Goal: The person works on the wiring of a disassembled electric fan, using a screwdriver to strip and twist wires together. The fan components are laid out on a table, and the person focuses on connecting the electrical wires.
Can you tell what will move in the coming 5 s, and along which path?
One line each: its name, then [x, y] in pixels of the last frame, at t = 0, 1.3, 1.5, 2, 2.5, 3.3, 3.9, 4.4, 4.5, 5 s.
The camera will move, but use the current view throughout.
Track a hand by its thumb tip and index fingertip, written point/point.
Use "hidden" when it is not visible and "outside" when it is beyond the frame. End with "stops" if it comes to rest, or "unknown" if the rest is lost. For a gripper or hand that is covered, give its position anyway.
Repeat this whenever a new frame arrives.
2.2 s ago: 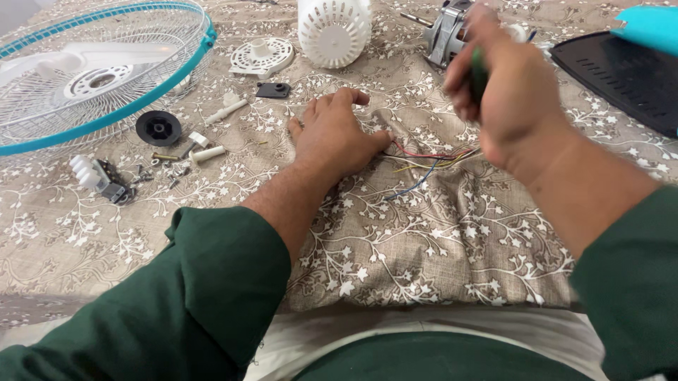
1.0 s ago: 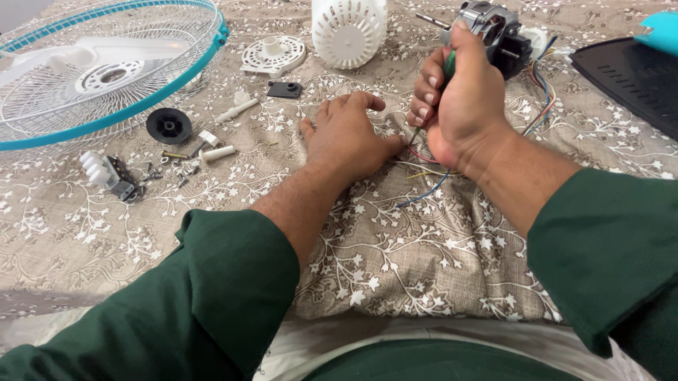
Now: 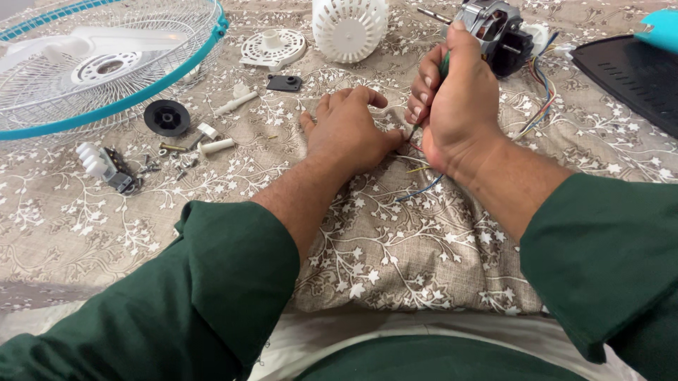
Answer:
green-handled screwdriver: [441, 76] [430, 77] [416, 59] [433, 68] [452, 71] [440, 146] [450, 139] [443, 141] stops
left hand: [403, 140]/[377, 102] [403, 141]/[377, 105] [405, 142]/[378, 106] [403, 141]/[377, 106] [403, 140]/[377, 105] [399, 143]/[394, 127] [409, 137]/[409, 128] [409, 142]/[407, 134] stops
right hand: [459, 24]/[438, 70] [437, 38]/[435, 74] [421, 29]/[420, 68] [441, 35]/[437, 76] [461, 38]/[451, 82] [419, 159]/[432, 150] [423, 142]/[425, 134] stops

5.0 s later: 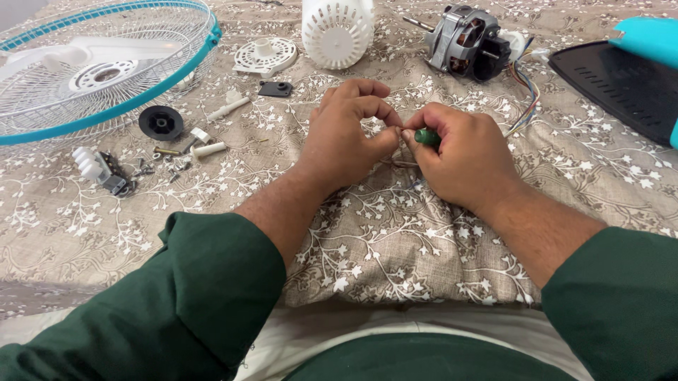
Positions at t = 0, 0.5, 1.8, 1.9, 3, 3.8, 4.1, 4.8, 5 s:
green-handled screwdriver: [426, 137] [428, 136] [443, 127] [460, 121] [451, 123] [441, 128] [439, 133] [431, 142] [435, 135]
bundle of coloured motor wires: [409, 164] [409, 161] [416, 147] [422, 145] [423, 163] [415, 164] stops
left hand: [394, 137]/[392, 131] [398, 137]/[392, 129] [375, 116]/[370, 125] [363, 107]/[358, 114] [316, 90]/[324, 87] [389, 130]/[385, 110] [390, 122]/[386, 121] [360, 87]/[352, 139] [372, 122]/[367, 120]
right hand: [408, 138]/[411, 131] [413, 137]/[413, 135] [427, 131]/[438, 146] [435, 126]/[447, 144] [419, 114]/[429, 120] [410, 122]/[420, 125] [405, 132]/[416, 131] [401, 138]/[412, 139] [409, 128]/[420, 127]

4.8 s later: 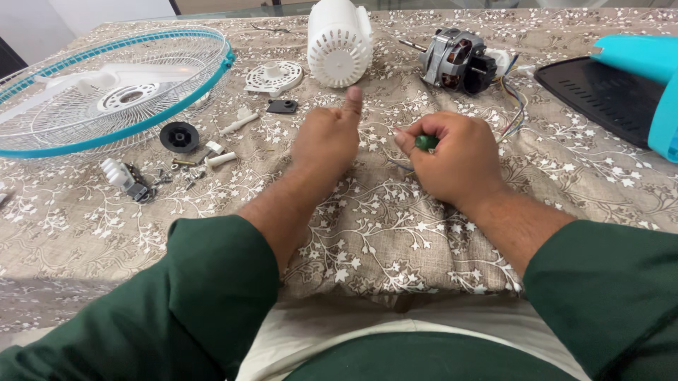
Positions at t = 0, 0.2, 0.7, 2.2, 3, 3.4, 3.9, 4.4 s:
green-handled screwdriver: [426, 143] [430, 137] [434, 136] [515, 87] [455, 161] stops
bundle of coloured motor wires: [405, 161] [409, 161] [417, 162] [442, 140] [417, 164] [419, 168] stops
left hand: [361, 95]/[355, 142] [372, 126]/[368, 125] [383, 149]/[374, 133] [382, 107]/[385, 115] [383, 153]/[381, 160] [394, 182]/[378, 197] [386, 177]/[373, 163] [390, 177]/[396, 166]
right hand: [399, 139]/[409, 141] [406, 130]/[417, 130] [431, 140]/[430, 132] [467, 84]/[471, 77] [429, 174]/[434, 163] [429, 174]/[435, 166] [429, 180]/[434, 171] [430, 174]/[437, 166]

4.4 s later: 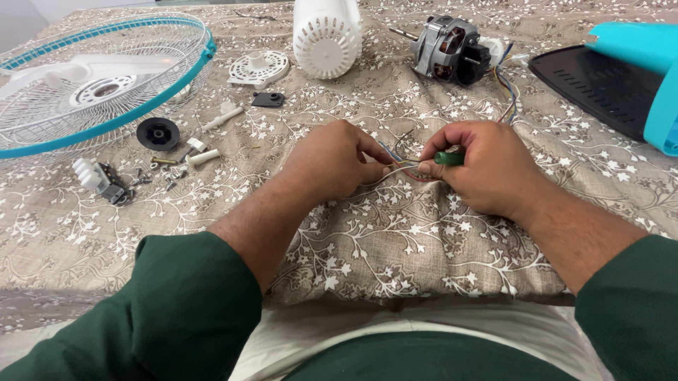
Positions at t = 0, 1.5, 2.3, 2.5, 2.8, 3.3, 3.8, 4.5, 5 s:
green-handled screwdriver: [449, 159] [483, 127] [443, 166] [444, 164] [444, 164] [451, 169] [501, 98] [449, 105] [457, 94]
bundle of coloured motor wires: [413, 167] [434, 145] [407, 159] [409, 161] [414, 174] [417, 176] [444, 133] [416, 120] [420, 124]
left hand: [381, 175]/[387, 163] [346, 143]/[342, 148] [329, 123]/[330, 137] [326, 121]/[326, 138] [326, 122]/[326, 133] [333, 128]/[329, 137] [338, 149]/[331, 139] [350, 147]/[337, 112] [358, 143]/[354, 141]
right hand: [423, 171]/[429, 162] [452, 125]/[456, 117] [416, 179]/[419, 168] [417, 179]/[425, 168] [421, 195]/[437, 173] [440, 194]/[441, 180] [476, 114]/[465, 111] [426, 119]/[454, 89] [421, 112]/[445, 90]

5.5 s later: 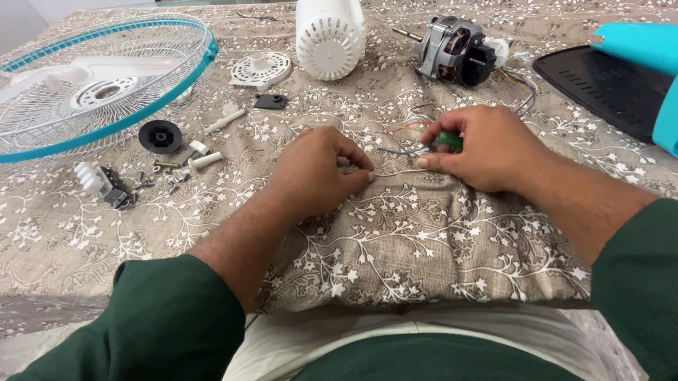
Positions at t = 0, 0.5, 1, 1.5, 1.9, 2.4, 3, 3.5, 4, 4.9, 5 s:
green-handled screwdriver: [449, 141] [494, 81] [431, 109] [430, 110] [426, 109] [427, 110] [426, 111] [424, 105] [425, 105] [414, 95] [415, 106]
bundle of coloured motor wires: [422, 150] [446, 129] [399, 162] [397, 162] [396, 162] [398, 166] [397, 166] [397, 164] [397, 163] [393, 161] [392, 165]
left hand: [371, 180]/[367, 173] [380, 177]/[376, 171] [378, 177]/[375, 169] [379, 178]/[376, 167] [366, 147]/[351, 118] [385, 163]/[339, 115] [385, 167]/[337, 117] [386, 168]/[339, 117] [382, 163]/[340, 121] [377, 166]/[338, 121] [377, 167]/[337, 122]
right hand: [422, 169]/[431, 146] [510, 9]/[488, 79] [438, 57]/[438, 96] [438, 61]/[435, 101] [430, 66]/[430, 107] [426, 73]/[430, 113] [432, 62]/[431, 105] [429, 60]/[430, 104] [424, 69]/[425, 107] [407, 62]/[412, 98] [411, 74]/[413, 113]

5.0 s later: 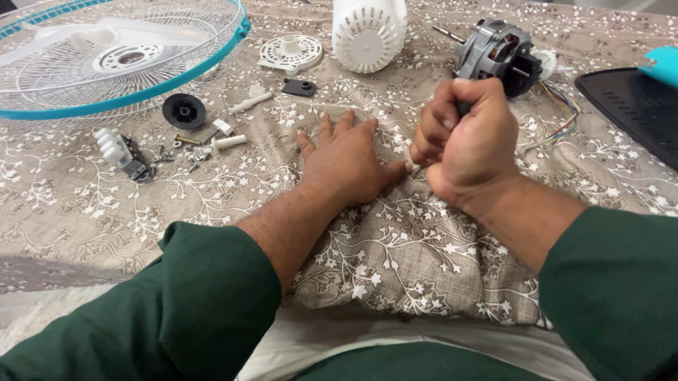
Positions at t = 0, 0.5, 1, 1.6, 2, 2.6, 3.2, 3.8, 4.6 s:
green-handled screwdriver: [459, 114] [469, 110] [464, 113] [453, 111] [432, 140] [456, 143] [480, 146] [481, 142] [490, 152]
bundle of coloured motor wires: [421, 171] [424, 165] [423, 169] [422, 170] [509, 152] [417, 166] [429, 166] [427, 167] [432, 165]
right hand: [459, 81]/[456, 121] [476, 67]/[473, 107] [473, 71]/[467, 113] [458, 69]/[455, 108] [435, 112]/[438, 148] [467, 151]/[462, 181] [511, 107]/[496, 139] [494, 111]/[489, 141] [524, 114]/[514, 144]

